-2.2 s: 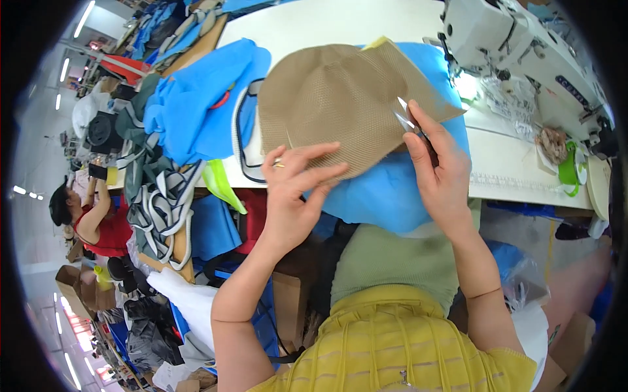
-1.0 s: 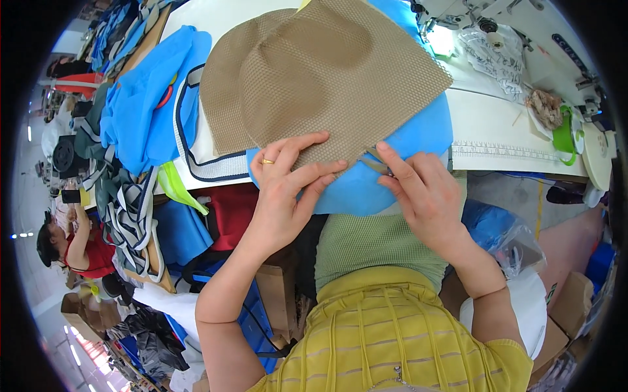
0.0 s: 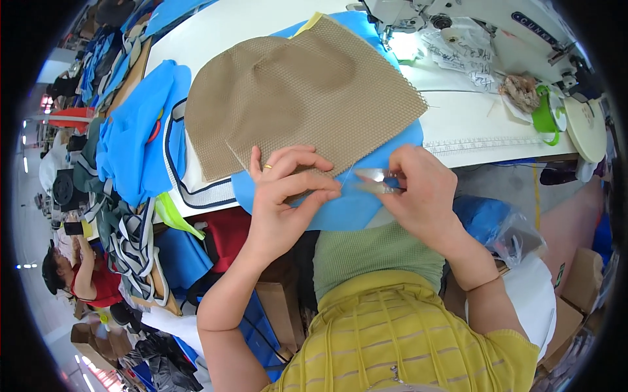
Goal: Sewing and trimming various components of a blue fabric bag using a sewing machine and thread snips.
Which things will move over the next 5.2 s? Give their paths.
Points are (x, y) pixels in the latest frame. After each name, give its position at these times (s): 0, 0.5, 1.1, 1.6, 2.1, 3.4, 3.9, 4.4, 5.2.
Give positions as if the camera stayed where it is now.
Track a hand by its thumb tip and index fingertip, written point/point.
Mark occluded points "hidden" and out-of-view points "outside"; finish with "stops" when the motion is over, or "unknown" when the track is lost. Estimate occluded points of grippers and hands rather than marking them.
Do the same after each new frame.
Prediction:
metal thread snips: (381, 180) (375, 174) (409, 222) (386, 318) (408, 300) (297, 133) (290, 135) (289, 131) (333, 109)
tan mesh panel with yellow trim: (322, 103) (331, 99) (319, 104) (321, 99) (317, 108) (300, 85) (297, 85) stops
left hand: (329, 192)/(331, 190) (358, 167)/(372, 138) (370, 160)/(376, 141) (360, 143)/(370, 114) (303, 142)/(315, 122) (297, 146)/(294, 115) (290, 153)/(289, 104) (291, 151)/(289, 106) (295, 151)/(297, 113)
right hand: (377, 182)/(383, 167) (383, 183)/(391, 175) (400, 189)/(421, 194) (381, 316)/(377, 303) (399, 296)/(377, 296) (323, 146)/(304, 121) (320, 144)/(290, 125) (316, 140)/(290, 120) (312, 135)/(312, 101)

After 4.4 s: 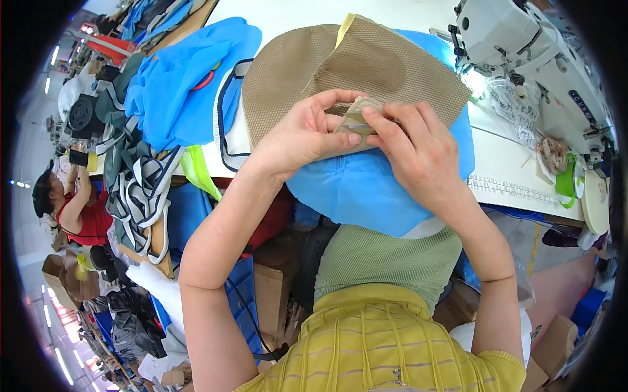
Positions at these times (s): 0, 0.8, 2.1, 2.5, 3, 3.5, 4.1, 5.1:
metal thread snips: (365, 123) (415, 119) (461, 223) (478, 212) (519, 262) (410, 209) (407, 211) (405, 199)
tan mesh panel with yellow trim: (385, 81) (383, 80) (382, 114) (380, 114) (380, 116) (385, 121) (382, 121) (380, 116)
left hand: (360, 143)/(364, 101) (364, 145)/(371, 110) (400, 187)/(418, 177) (410, 178)/(422, 163) (403, 166)/(422, 152) (382, 173)/(397, 159) (383, 171)/(395, 161) unknown
right hand: (385, 141)/(372, 114) (387, 135)/(399, 104) (451, 206)/(442, 226) (464, 202)/(459, 222) (511, 238)/(502, 215) (402, 218)/(418, 197) (400, 220)/(414, 200) (402, 211)/(413, 192)

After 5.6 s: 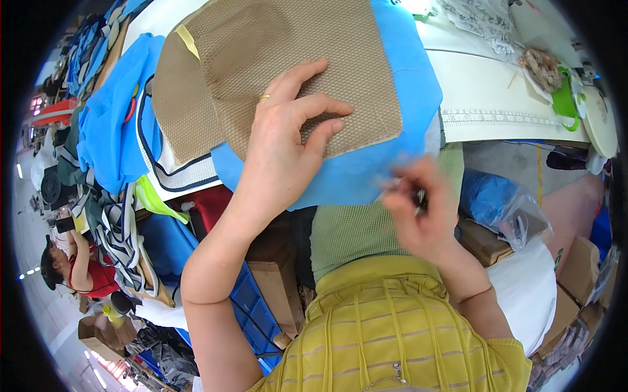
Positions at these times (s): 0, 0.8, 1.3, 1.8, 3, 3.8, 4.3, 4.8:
metal thread snips: (404, 190) (459, 141) (429, 168) (425, 158) (457, 138) (442, 162) (452, 230) (424, 203)
tan mesh panel with yellow trim: (299, 71) (305, 68) (307, 69) (306, 69) (306, 67) (314, 65) (331, 73) (289, 52)
left hand: (330, 124)/(343, 106) (362, 122)/(375, 95) (357, 121)/(373, 92) (355, 121)/(373, 92) (358, 120)/(373, 95) (364, 125)/(378, 99) (362, 128)/(376, 104) (348, 113)/(351, 81)
right hand: (364, 206)/(377, 174) (430, 141)/(422, 149) (416, 154)/(427, 122) (400, 161)/(399, 149) (418, 145)/(419, 147) (431, 157)/(438, 156) (415, 202)/(444, 224) (479, 209)/(468, 205)

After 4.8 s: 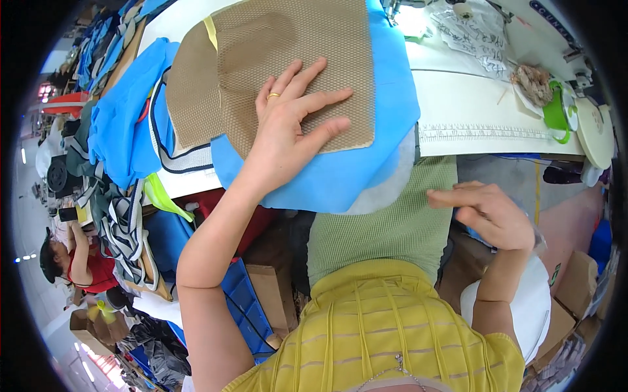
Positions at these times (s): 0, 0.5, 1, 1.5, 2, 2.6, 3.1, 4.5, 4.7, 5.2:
metal thread snips: (409, 210) (385, 188) (381, 192) (378, 191) (378, 190) (369, 143) (398, 143) (374, 66) (392, 84) (373, 39)
tan mesh panel with yellow trim: (294, 71) (294, 74) (294, 71) (292, 70) (290, 76) (276, 76) (289, 82) (276, 96) (269, 101) (286, 183)
left hand: (345, 127)/(348, 98) (344, 150)/(346, 130) (344, 157)/(344, 133) (339, 153)/(343, 135) (338, 139)/(335, 136) (321, 123)/(317, 121) (316, 152)/(324, 150) (209, 79)/(217, 72) (177, 67)/(198, 60) (275, 153)/(281, 135)
right hand: (462, 217)/(453, 214) (375, 166)/(375, 153) (374, 166)/(373, 151) (375, 167)/(373, 152) (373, 166)/(372, 153) (347, 140)/(367, 148) (378, 146)/(388, 146) (356, 73)/(366, 63) (369, 83)/(376, 74) (315, 49)/(321, 55)

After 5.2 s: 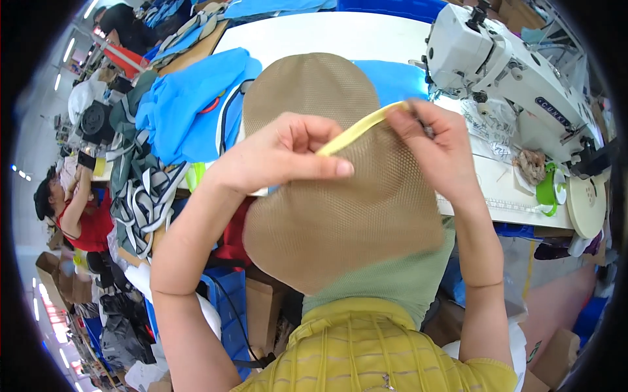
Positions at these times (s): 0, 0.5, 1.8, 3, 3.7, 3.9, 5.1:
metal thread snips: (422, 122) (430, 123) (418, 145) (428, 146) (428, 147) (429, 148) (456, 155)
tan mesh panel with yellow trim: (343, 201) (334, 197) (327, 150) (334, 139) (334, 138) (330, 138) (369, 122)
tan mesh panel with yellow trim: (309, 88) (309, 88) (309, 88) (309, 88) (309, 88) (309, 88) (183, 42)
left hand: (350, 177)/(351, 168) (306, 148)/(313, 144) (316, 70)/(314, 76) (327, 61)/(320, 61) (325, 60)/(320, 60) (319, 62)/(316, 67) (171, 65)/(179, 47)
right hand: (388, 120)/(386, 123) (416, 117)/(403, 139) (388, 153)/(394, 155) (397, 150)/(402, 155) (395, 155)/(403, 158) (398, 154)/(405, 158) (435, 145)/(439, 147)

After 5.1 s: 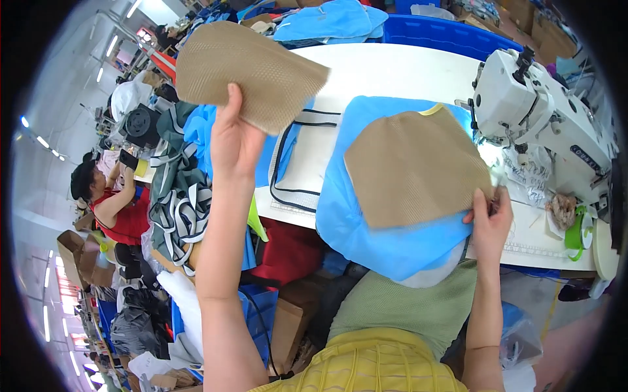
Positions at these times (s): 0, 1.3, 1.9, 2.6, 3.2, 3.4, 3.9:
metal thread snips: (494, 201) (497, 236) (497, 226) (491, 239) (496, 227) (490, 229) (423, 205)
tan mesh panel with yellow trim: (417, 169) (421, 146) stops
tan mesh panel with yellow trim: (245, 76) (387, 216) (383, 212) (386, 198) (384, 212) (382, 218) (368, 217)
left hand: (228, 92)/(234, 72) (311, 229)/(311, 221) (304, 225)/(305, 214) (407, 129)/(400, 128) (372, 179)/(373, 171) (373, 176)/(380, 176) (382, 178)/(396, 172)
right hand: (475, 190)/(478, 192) (468, 234)/(475, 214) (469, 222)/(476, 206) (468, 231)/(472, 218) (469, 218)/(474, 205) (477, 210)/(481, 199) (419, 218)/(435, 192)

